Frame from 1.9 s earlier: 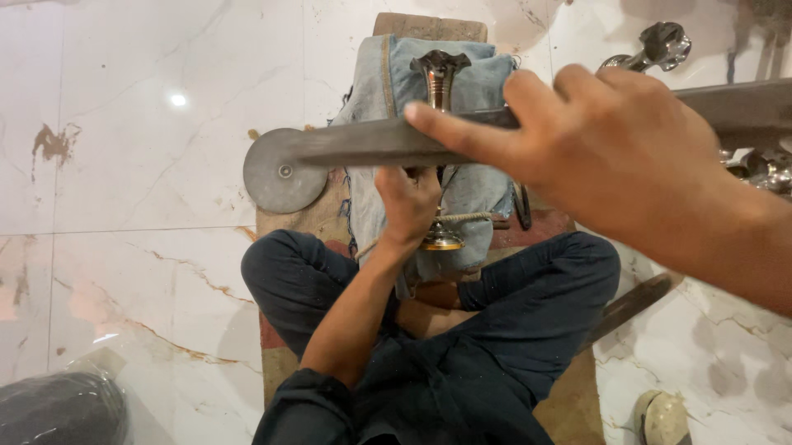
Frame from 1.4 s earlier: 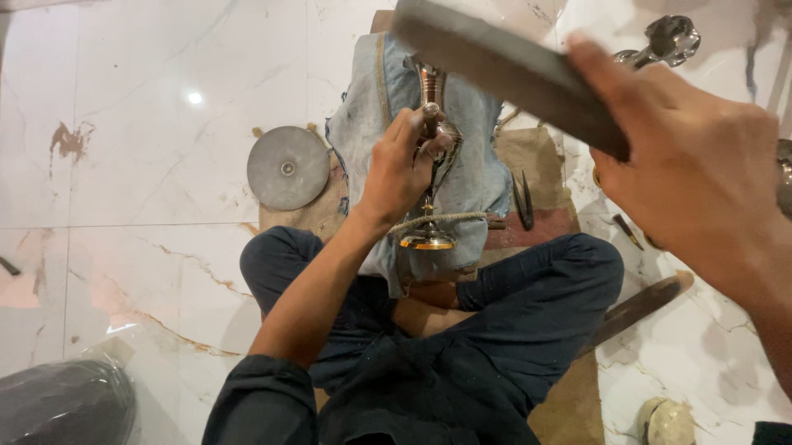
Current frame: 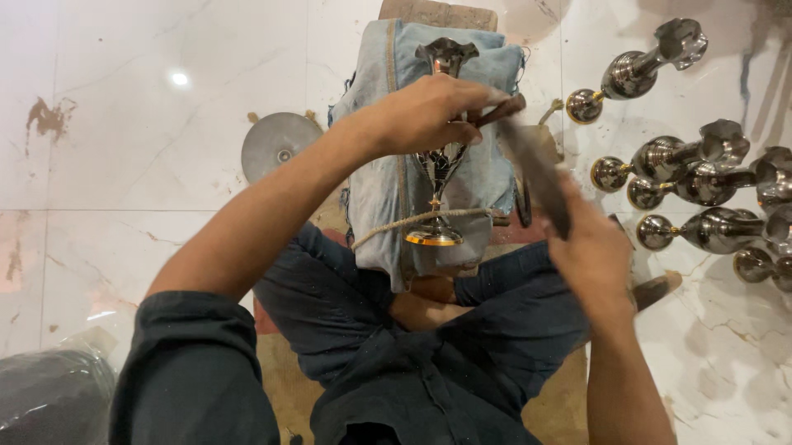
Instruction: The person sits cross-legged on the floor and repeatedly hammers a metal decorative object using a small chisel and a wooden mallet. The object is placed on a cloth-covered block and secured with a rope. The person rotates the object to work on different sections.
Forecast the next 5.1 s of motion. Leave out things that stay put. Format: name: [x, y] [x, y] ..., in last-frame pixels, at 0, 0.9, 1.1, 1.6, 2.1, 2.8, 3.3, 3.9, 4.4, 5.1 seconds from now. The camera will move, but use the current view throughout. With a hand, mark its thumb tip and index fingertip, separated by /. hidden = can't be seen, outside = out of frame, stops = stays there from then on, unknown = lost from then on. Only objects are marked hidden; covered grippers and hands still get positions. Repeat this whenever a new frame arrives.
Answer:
long dark wooden mallet stick: [553, 198] [568, 99] [570, 115] [578, 89] [567, 64] [578, 151] [682, 167] [614, 254] [461, 235] [518, 242]
small metal chisel: [495, 114] [426, 120] [414, 137] [408, 143] [430, 103] [456, 110] [485, 104] [508, 173] [317, 114] [316, 183]
left hand: [476, 137]/[509, 96] [452, 126]/[438, 111] [439, 128]/[420, 119] [437, 127]/[417, 121] [453, 121]/[441, 102] [462, 117]/[461, 93] [471, 134]/[494, 89] [480, 174]/[506, 172] [343, 108]/[323, 93] [347, 180]/[327, 162]
right hand: [552, 229]/[571, 169] [596, 104]/[493, 43] [612, 125]/[480, 80] [552, 79]/[455, 27] [610, 114]/[543, 28] [586, 190]/[604, 122] [603, 173]/[659, 151] [534, 235]/[568, 233] [427, 275]/[449, 241] [491, 249]/[520, 217]

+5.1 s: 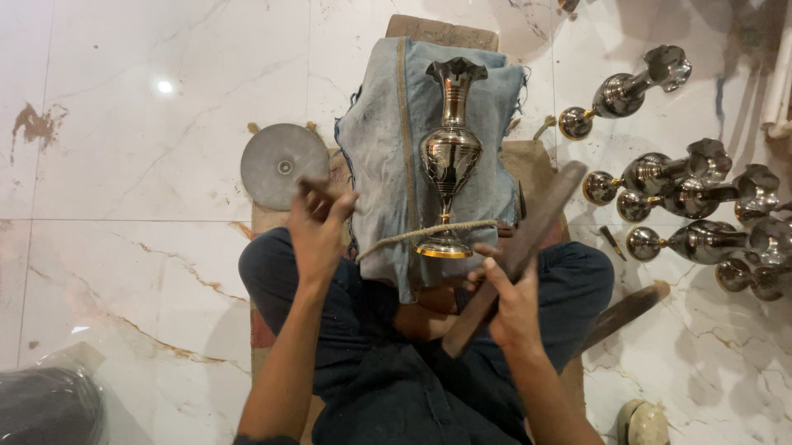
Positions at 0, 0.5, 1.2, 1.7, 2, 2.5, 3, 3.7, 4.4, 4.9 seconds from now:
long dark wooden mallet stick: [517, 253] [628, 223] [555, 254] [644, 210] [619, 140] [616, 146] [582, 205] [589, 226] [612, 93] [589, 190]
small metal chisel: [318, 194] [514, 134] [515, 174] [518, 141] [479, 110] [478, 103] [515, 146] [512, 153] [455, 114] [486, 116]
left hand: [350, 192]/[329, 174] [491, 153]/[529, 119] [482, 177]/[509, 172] [498, 152]/[527, 135] [477, 133]/[483, 95] [486, 128]/[495, 95] [492, 163]/[523, 139] [494, 171]/[531, 150] [463, 139]/[458, 108] [487, 143]/[497, 98]
right hand: [491, 260]/[518, 228] [534, 251]/[566, 230] [503, 266]/[552, 243] [571, 234]/[616, 216] [640, 193]/[630, 113] [577, 194]/[639, 117] [563, 236]/[608, 204] [560, 236]/[613, 205] [641, 173]/[598, 78] [596, 235]/[594, 164]

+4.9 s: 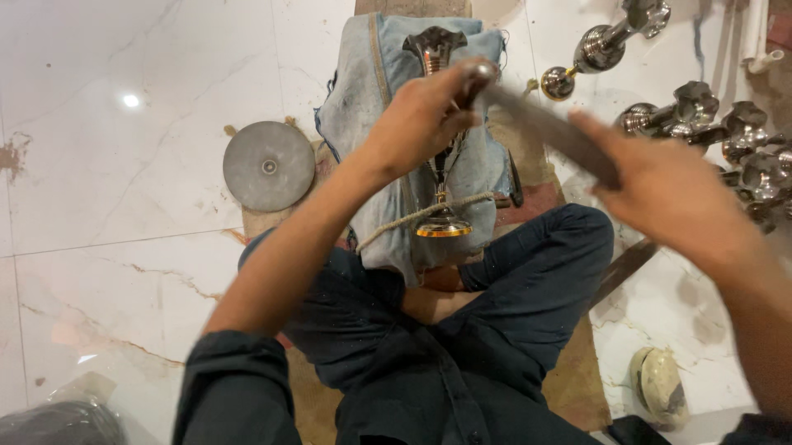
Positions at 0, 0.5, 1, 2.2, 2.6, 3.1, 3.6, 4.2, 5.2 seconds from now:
long dark wooden mallet stick: [582, 148] [646, 146] [570, 193] [587, 137] [654, 130] [664, 178] [549, 117] [587, 142] [589, 150]
small metal chisel: [470, 87] [500, 110] [504, 143] [456, 98] [480, 107] [492, 135] [420, 134] [451, 110] [443, 133]
left hand: [474, 114]/[479, 65] [482, 136]/[515, 94] [481, 158]/[515, 133] [463, 119]/[454, 74] [473, 134]/[492, 91] [479, 151]/[510, 117] [445, 137]/[428, 115] [461, 128]/[445, 89] [456, 152]/[457, 120]
right hand: [594, 193]/[584, 121] [592, 199]/[636, 148] [557, 222]/[603, 195] [589, 172]/[593, 81] [615, 168]/[669, 117] [566, 216]/[618, 184] [592, 135]/[506, 64] [633, 171]/[577, 104] [613, 200]/[621, 135]

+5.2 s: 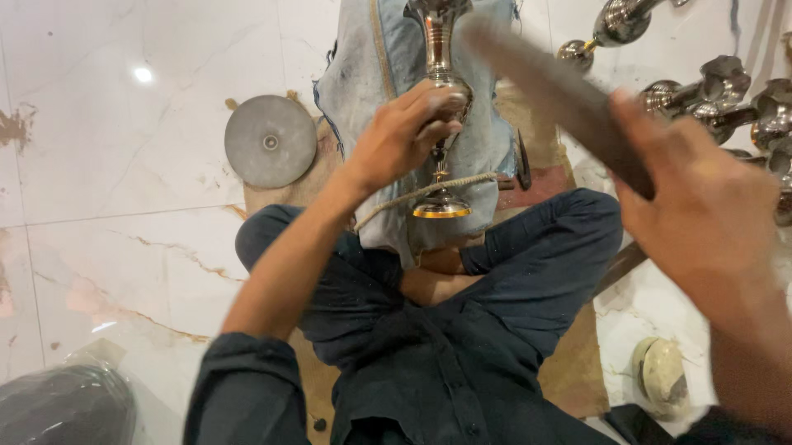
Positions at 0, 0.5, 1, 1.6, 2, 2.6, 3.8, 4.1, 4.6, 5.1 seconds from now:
long dark wooden mallet stick: [600, 130] [607, 151] [610, 161] [561, 99] [603, 156] [600, 164] [596, 119] [596, 84] [544, 13] [607, 79]
small metal chisel: [445, 109] [437, 102] [400, 85] [426, 108] [467, 110] [490, 112] [394, 84] [390, 85] [410, 66] [486, 76]
left hand: [459, 130]/[461, 95] [455, 120]/[444, 88] [436, 97]/[416, 60] [447, 120]/[436, 97] [471, 127]/[479, 94] [474, 135]/[500, 102] [428, 90]/[396, 66] [424, 89]/[396, 71] [438, 85]/[422, 58] [474, 105]/[496, 65]
right hand: [622, 185]/[635, 114] [627, 172]/[576, 101] [608, 196]/[647, 120] [595, 147]/[546, 47] [663, 213]/[620, 132] [575, 198]/[617, 147] [541, 187]/[596, 126] [621, 118]/[564, 70] [616, 39]/outside [596, 121]/[631, 41]

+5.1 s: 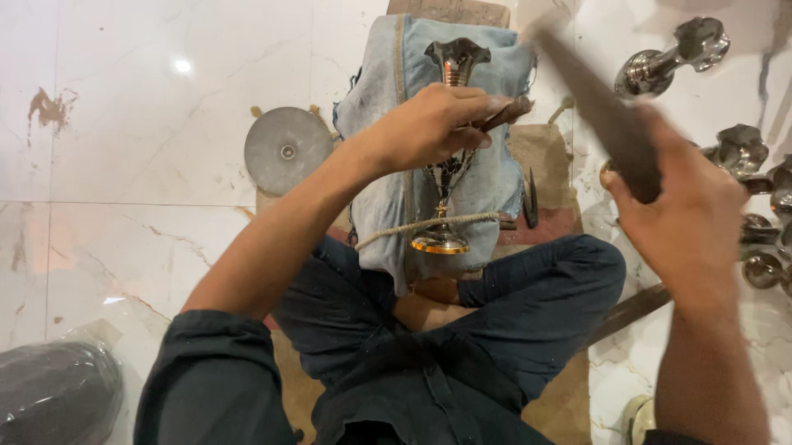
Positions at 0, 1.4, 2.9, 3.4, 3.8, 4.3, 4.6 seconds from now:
long dark wooden mallet stick: [619, 136] [554, 202] [562, 103] [572, 133] [506, 73] [607, 138] [650, 110]
small metal chisel: [500, 117] [524, 115] [463, 103] [429, 99] [432, 102] [477, 88] [480, 107]
left hand: [485, 143]/[510, 108] [500, 140]/[534, 99] [476, 128]/[467, 92] [459, 110]/[438, 87] [462, 116]/[443, 94] [482, 124]/[488, 75] [479, 136]/[495, 105]
right hand: [604, 174]/[645, 104] [561, 237]/[597, 180] [640, 134]/[595, 41] [628, 159]/[579, 78] [611, 88]/outside [618, 192]/[648, 101] [622, 178]/[667, 93]

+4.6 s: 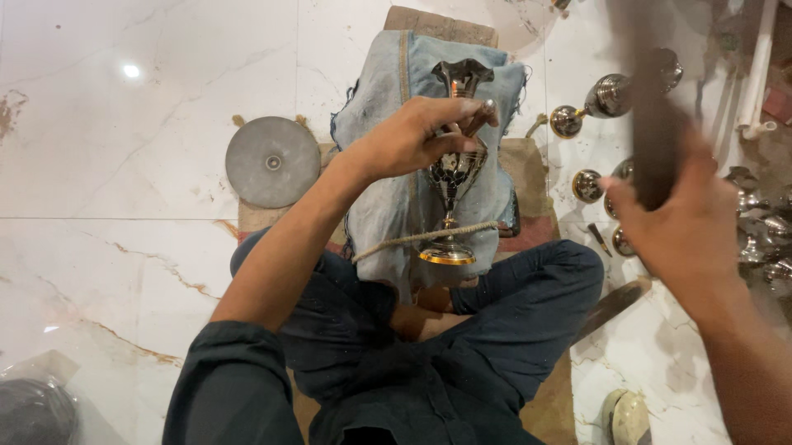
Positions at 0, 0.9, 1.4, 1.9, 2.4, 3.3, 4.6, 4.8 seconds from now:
long dark wooden mallet stick: [653, 124] [542, 258] [478, 319] stops
small metal chisel: [476, 120] [203, 191] [277, 258] [259, 267] [271, 255] [400, 220] [431, 236] [423, 215]
engraved metal vase: [457, 163] [457, 163] [457, 163] [457, 163] [457, 163] [457, 163] [433, 129] [433, 128]
beige securing rope: [427, 235] [427, 235] [427, 235] [427, 235] [427, 235] [440, 231] [451, 234] [453, 234]
left hand: [475, 147]/[492, 119] [217, 156]/[232, 160] [268, 248]/[265, 222] [258, 257]/[257, 241] [266, 245]/[256, 223] [401, 243]/[407, 215] [414, 243]/[422, 231] [408, 225]/[419, 211]
right hand: [608, 186]/[649, 110] [525, 300]/[556, 258] [528, 255]/[552, 231] [515, 250]/[527, 232] [531, 319]/[538, 304] [494, 115]/[505, 77] [432, 184]/[407, 180] [450, 165]/[427, 144]

